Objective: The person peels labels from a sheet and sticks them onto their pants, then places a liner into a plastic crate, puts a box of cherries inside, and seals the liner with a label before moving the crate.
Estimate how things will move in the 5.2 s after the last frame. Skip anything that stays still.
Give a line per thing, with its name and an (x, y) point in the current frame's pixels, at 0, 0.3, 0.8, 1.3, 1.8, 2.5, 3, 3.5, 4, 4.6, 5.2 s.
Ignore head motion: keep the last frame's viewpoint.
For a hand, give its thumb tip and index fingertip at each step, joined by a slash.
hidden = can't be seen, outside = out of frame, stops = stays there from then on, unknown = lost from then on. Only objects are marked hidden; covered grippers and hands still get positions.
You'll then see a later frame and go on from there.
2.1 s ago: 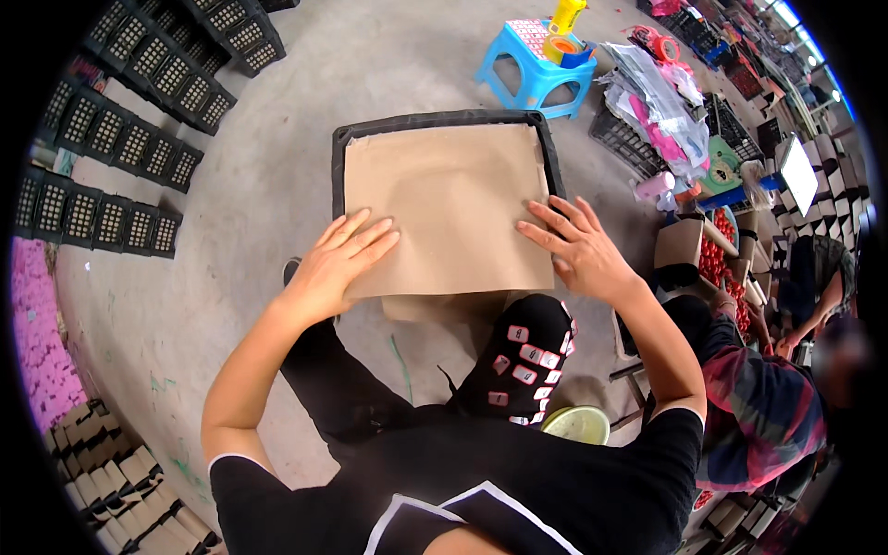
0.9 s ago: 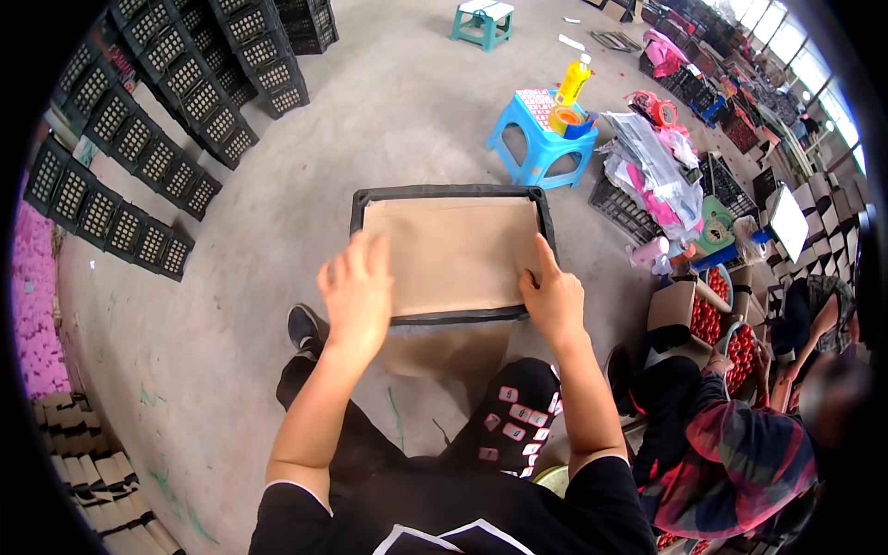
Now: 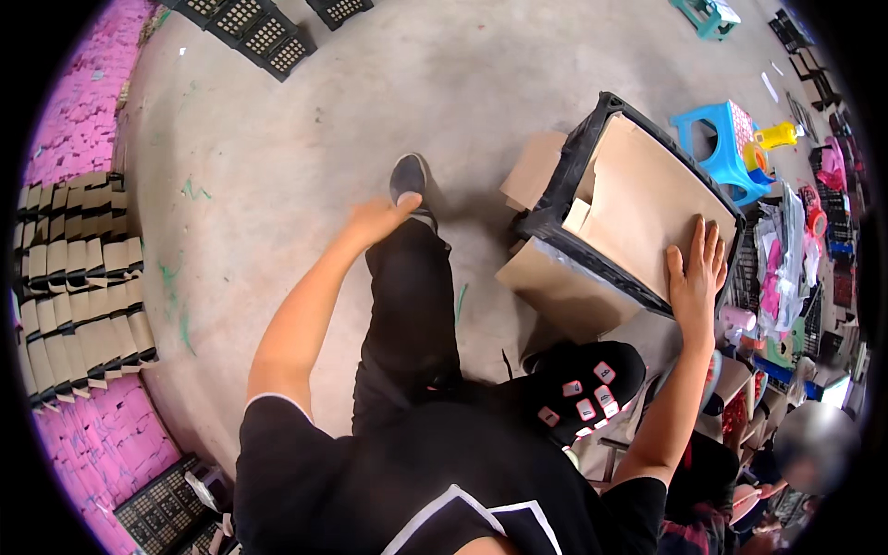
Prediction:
black plastic crate: (631, 211) (631, 211) (631, 211) (631, 211) (631, 211) (631, 211) (631, 211) (631, 211) (644, 212) (426, 99) (442, 195)
brown paper liner: (647, 208) (647, 208) (647, 208) (647, 208) (647, 208) (647, 208) (647, 208) (647, 208) (648, 216) (426, 98) (442, 193)
small white and red label: hidden hidden hidden hidden hidden (657, 370) (705, 320) (762, 239) (721, 215) (475, 64) (466, 167)
left hand: (414, 214)/(398, 222) (461, 189)/(442, 192) (420, 190)/(395, 225) (584, 343)/(579, 321) (647, 151)/(641, 122) (637, 195)/(657, 164) (640, 203)/(660, 172) (643, 205)/(663, 173) (578, 173)/(563, 145) (336, 97)/(334, 90) (471, 220)/(477, 211)
right hand: (673, 250)/(704, 220) (660, 246)/(695, 215) (663, 249)/(698, 222) (667, 246)/(694, 220) (669, 249)/(669, 212) (641, 371)/(648, 365) (666, 368)/(681, 351) (727, 252)/(732, 243) (707, 289)/(708, 283) (512, 126)/(517, 125) (552, 240)/(553, 235)

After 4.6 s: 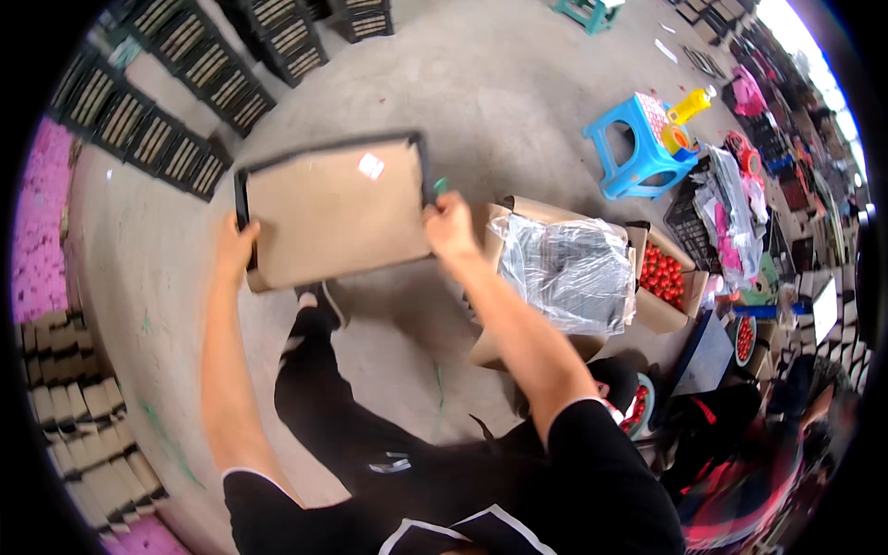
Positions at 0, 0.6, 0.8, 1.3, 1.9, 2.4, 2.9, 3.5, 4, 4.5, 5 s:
black plastic crate: (336, 212) (379, 296) (384, 295) (392, 292) stops
brown paper liner: (336, 214) (377, 297) (382, 297) (393, 294) stops
brown paper liner: (555, 282) (555, 282) (555, 282) (551, 275) (548, 274) (556, 287) (548, 292) (556, 269) (554, 267) stops
small white and red label: (370, 165) (391, 264) (393, 263) stops
left hand: (252, 232)/(248, 225) (415, 310)/(418, 297) (430, 268)/(434, 265) (516, 292)/(526, 267) (547, 288)/(548, 253) (486, 284)/(497, 248) (464, 316)/(490, 305) (504, 244)/(504, 209) (493, 257)/(494, 249) (494, 239)/(488, 237) (533, 264)/(538, 229)
right hand: (423, 211)/(428, 208) (495, 318)/(494, 313) (612, 316)/(605, 324) (566, 299)/(574, 264) (606, 210)/(598, 211) (606, 296)/(589, 290) (587, 341)/(579, 323) (593, 282)/(595, 255) (601, 273)/(600, 260) (596, 258)/(598, 258) (557, 272)/(570, 236)

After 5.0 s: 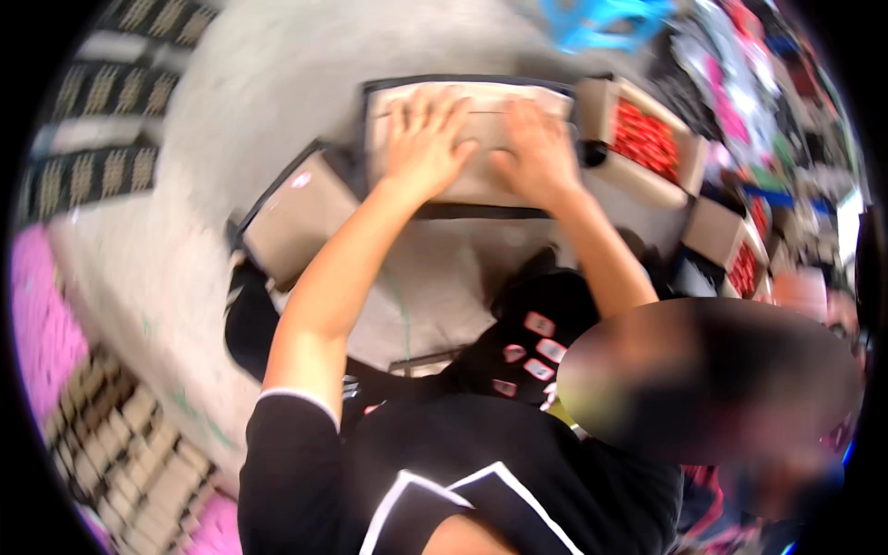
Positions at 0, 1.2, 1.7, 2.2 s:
left hand: (452, 143)/(450, 99) (497, 263)/(501, 258) (437, 132)/(454, 112) (455, 158)/(457, 110)
right hand: (489, 149)/(497, 101) (495, 148)/(524, 103) unknown

